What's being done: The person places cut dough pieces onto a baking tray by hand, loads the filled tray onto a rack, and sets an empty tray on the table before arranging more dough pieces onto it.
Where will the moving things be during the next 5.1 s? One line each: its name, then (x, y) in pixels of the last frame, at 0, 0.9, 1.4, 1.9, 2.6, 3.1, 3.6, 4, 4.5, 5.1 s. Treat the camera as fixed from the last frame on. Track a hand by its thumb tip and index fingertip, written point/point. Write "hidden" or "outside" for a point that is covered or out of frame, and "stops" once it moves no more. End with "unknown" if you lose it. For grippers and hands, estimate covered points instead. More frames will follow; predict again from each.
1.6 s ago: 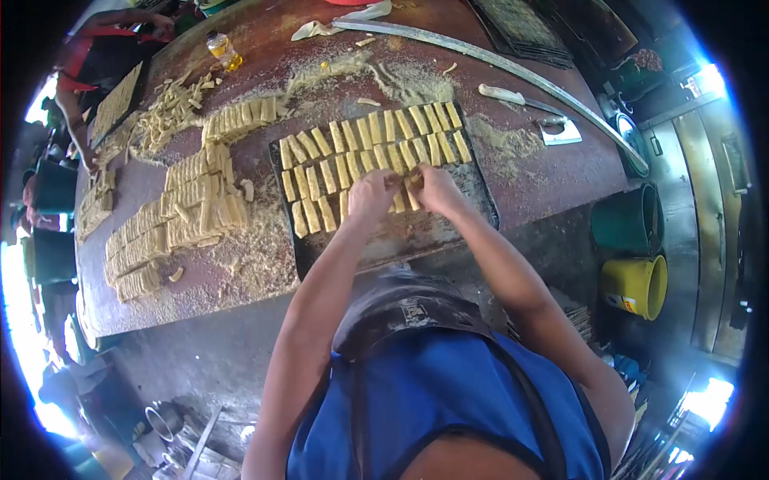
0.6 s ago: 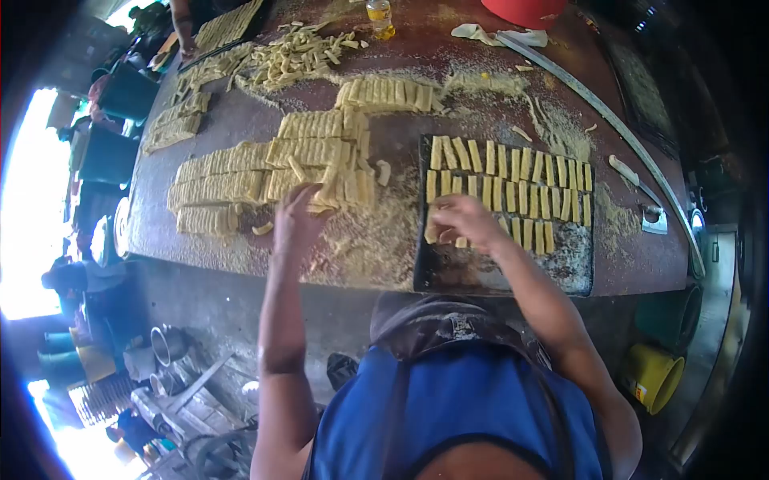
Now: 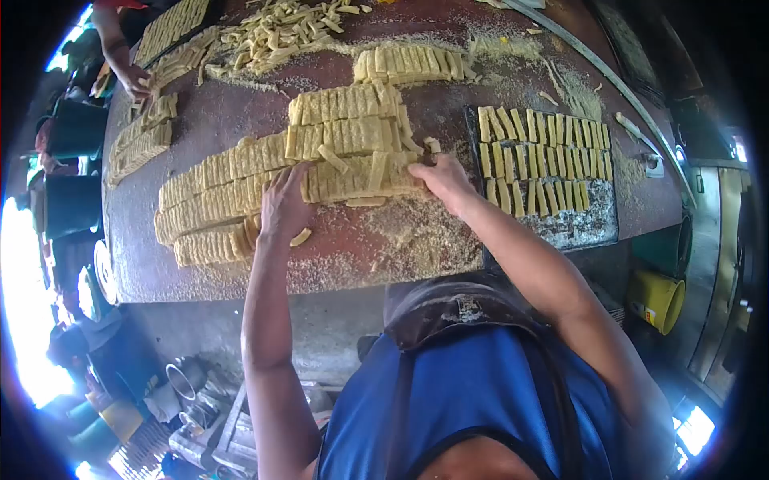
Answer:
stacked row of sliced dough: (361, 178) (351, 193) stops
handful of cut dough pieces: (411, 172) (439, 174) (594, 189) (598, 188) (611, 191) (611, 194) (605, 196) stops
handful of cut dough pieces: hidden hidden hidden hidden hidden hidden (421, 183) (406, 165) (404, 175) (498, 209)
left hand: (316, 202)/(306, 161) (304, 245)/(291, 231) (379, 225)/(367, 218) (600, 218)/(599, 201) (604, 217)/(606, 196) (572, 203)/(572, 193) (413, 222)/(404, 208) (399, 211)/(391, 187) (407, 229)/(396, 212) (381, 241)/(370, 232)
right hand: (410, 169)/(420, 170) (435, 167)/(434, 161) (592, 194)/(590, 173) (598, 192)/(598, 181) (608, 192)/(611, 185) (617, 188)/(617, 184) (558, 163)/(553, 152) (393, 175)/(405, 174) (393, 174)/(405, 162) (485, 207)/(489, 186)

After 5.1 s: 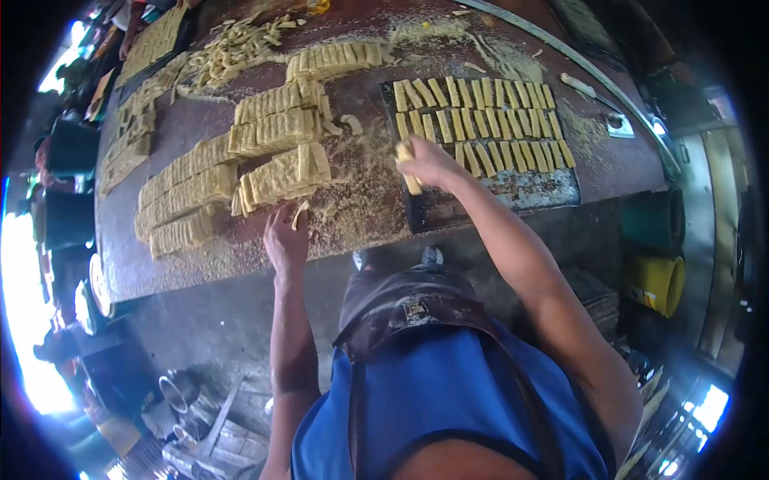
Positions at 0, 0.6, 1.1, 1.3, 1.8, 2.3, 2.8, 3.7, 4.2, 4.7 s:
handful of cut dough pieces: (407, 167) (432, 195) (450, 194) (461, 195) (477, 194) (472, 200) (470, 198) (448, 200) stops
handful of cut dough pieces: hidden hidden hidden hidden hidden hidden hidden (330, 164) (467, 154) (486, 185)
left hand: (300, 212)/(291, 205) (417, 224)/(424, 202) (435, 225)/(429, 200) (459, 220)/(451, 196) (477, 217)/(470, 192) (468, 194)/(457, 188) (468, 218)/(467, 196) (290, 160)/(283, 148) (402, 168)/(398, 160) (495, 205)/(494, 189)
right hand: (397, 169)/(404, 151) (427, 202)/(450, 183) (448, 194)/(460, 183) (457, 192)/(467, 183) (484, 188)/(490, 183) (479, 191)/(479, 191) (480, 188)/(479, 186) (309, 153)/(320, 152) (458, 155)/(464, 140) (509, 185)/(512, 172)

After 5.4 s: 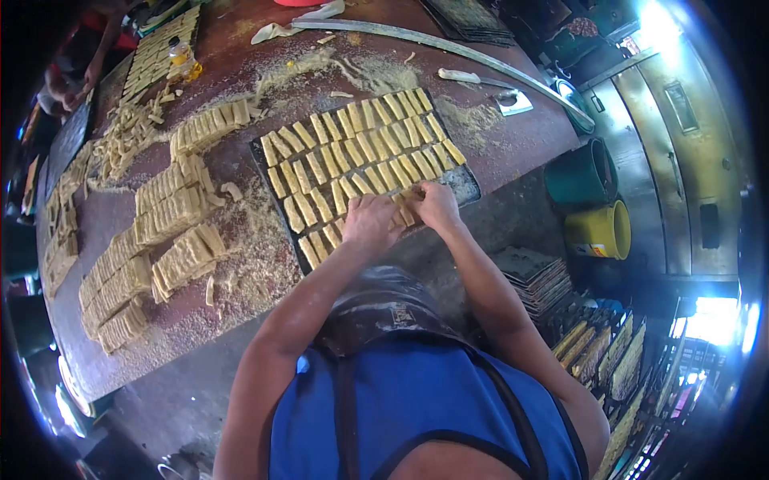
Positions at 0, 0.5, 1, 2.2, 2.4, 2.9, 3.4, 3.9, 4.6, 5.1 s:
dark metal baking tray: (364, 176) (364, 176) (364, 176) (364, 176) (364, 176) (364, 176) (364, 176) (371, 170) (377, 195) (485, 280)
handful of cut dough pieces: hidden hidden hidden (269, 192) (391, 173) (440, 188) (456, 184) (458, 184) hidden hidden
left hand: (402, 229)/(396, 209) (425, 222)/(414, 201) (247, 275)/(238, 268) (117, 200)/(111, 193) (193, 211)/(191, 204) (428, 203)/(418, 190) (461, 206)/(453, 184) (315, 185)/(297, 181) (263, 194)/(264, 197) (402, 151)/(404, 162)
right hand: (407, 201)/(416, 190) (429, 200)/(430, 194) (382, 178)/(379, 159) (261, 176)/(263, 176) (381, 168)/(385, 158) (442, 191)/(448, 175) (465, 177)/(463, 167) (484, 174)/(483, 175) (488, 237)/(478, 242) (501, 409)/(487, 400)

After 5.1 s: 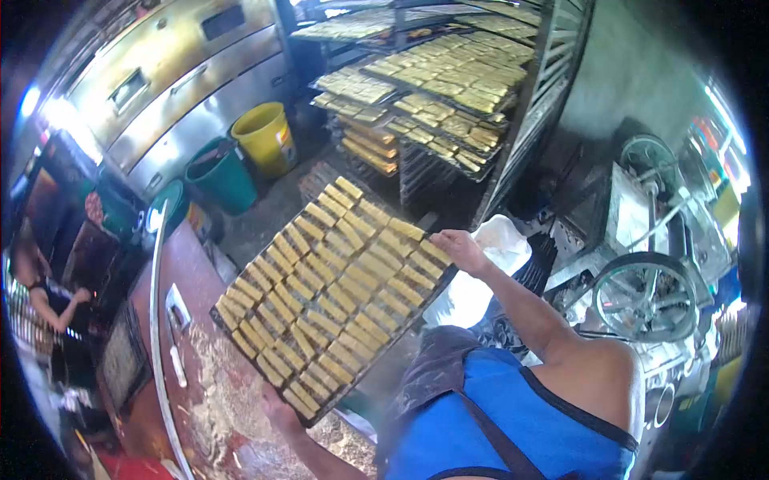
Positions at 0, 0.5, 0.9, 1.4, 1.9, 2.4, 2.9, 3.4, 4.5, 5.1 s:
dark metal baking tray: (333, 292) (372, 161) (398, 87) (425, 68) (456, 49) (446, 62) hidden hidden hidden hidden
dark metal baking tray: (120, 354) (120, 354) (120, 354) (120, 354) (120, 354) (120, 354) (120, 354) (120, 354) (120, 319) (128, 317)
left hand: (263, 385)/(271, 377) (227, 277)/(240, 267) (299, 147)/(309, 145) (372, 85)/(374, 87) (442, 58)/(436, 71) (331, 169)/(327, 164) (250, 355)/(246, 355) (289, 375)/(296, 386) (299, 371)/(302, 375) (301, 371)/(302, 373)
right hand: (432, 239)/(431, 248) (527, 119)/(501, 126) (535, 56)/(511, 49) (531, 62)/(511, 55) (537, 77)/(515, 69) (513, 116)/(512, 106) (243, 215)/(244, 215) (152, 316)/(157, 318) (156, 337)/(160, 331) (153, 303)/(152, 305)

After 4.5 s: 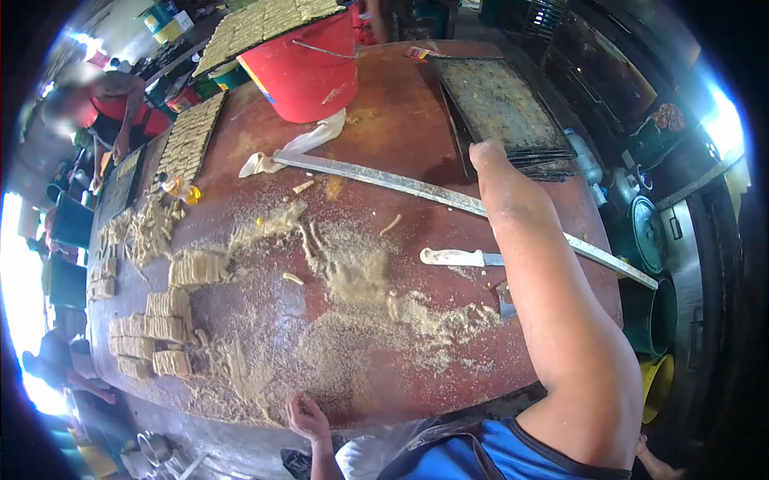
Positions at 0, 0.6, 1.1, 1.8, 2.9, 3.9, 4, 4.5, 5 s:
dark metal baking tray: (499, 103) (482, 141) (474, 239) (281, 413) (300, 379) stops
single cut dough piece: hidden hidden (201, 339) (201, 339) (196, 351) (219, 339) stops
left hand: (304, 398)/(300, 394) (305, 398)/(302, 396) (302, 398)/(296, 392) (234, 391)/(237, 386) (183, 360)/(186, 354) (199, 344)/(198, 333) (187, 351)/(186, 340) (170, 380)/(159, 349) (173, 387)/(159, 359)
right hand: (470, 146)/(479, 154) (517, 173)/(515, 167) (574, 274)/(568, 256) (434, 439)/(438, 427) (177, 381)/(179, 369) (214, 337)/(219, 336) (215, 336)/(218, 335) (181, 357)/(193, 358) (173, 371)/(182, 358)

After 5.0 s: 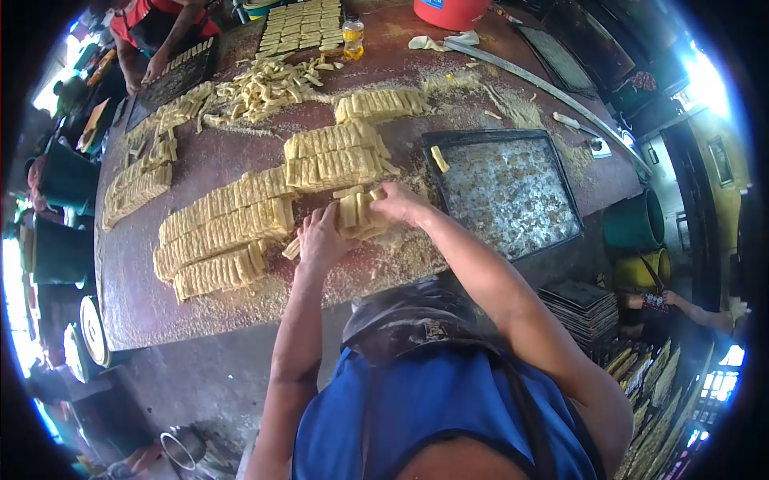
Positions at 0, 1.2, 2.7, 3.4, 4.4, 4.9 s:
handful of cut dough pieces: (377, 202) (465, 151) (477, 151) stops
handful of cut dough pieces: hidden hidden hidden (363, 197) (504, 149) (511, 144)
left hand: (354, 244)/(333, 203) (469, 170)/(462, 150) (486, 167)/(481, 149) (350, 212)/(333, 197) (495, 132)/(494, 128) (505, 161)/(505, 147)
right hand: (368, 210)/(372, 197) (475, 146)/(475, 138) (493, 145)/(489, 142) (361, 209)/(376, 209) (500, 148)/(504, 139) (511, 145)/(512, 135)

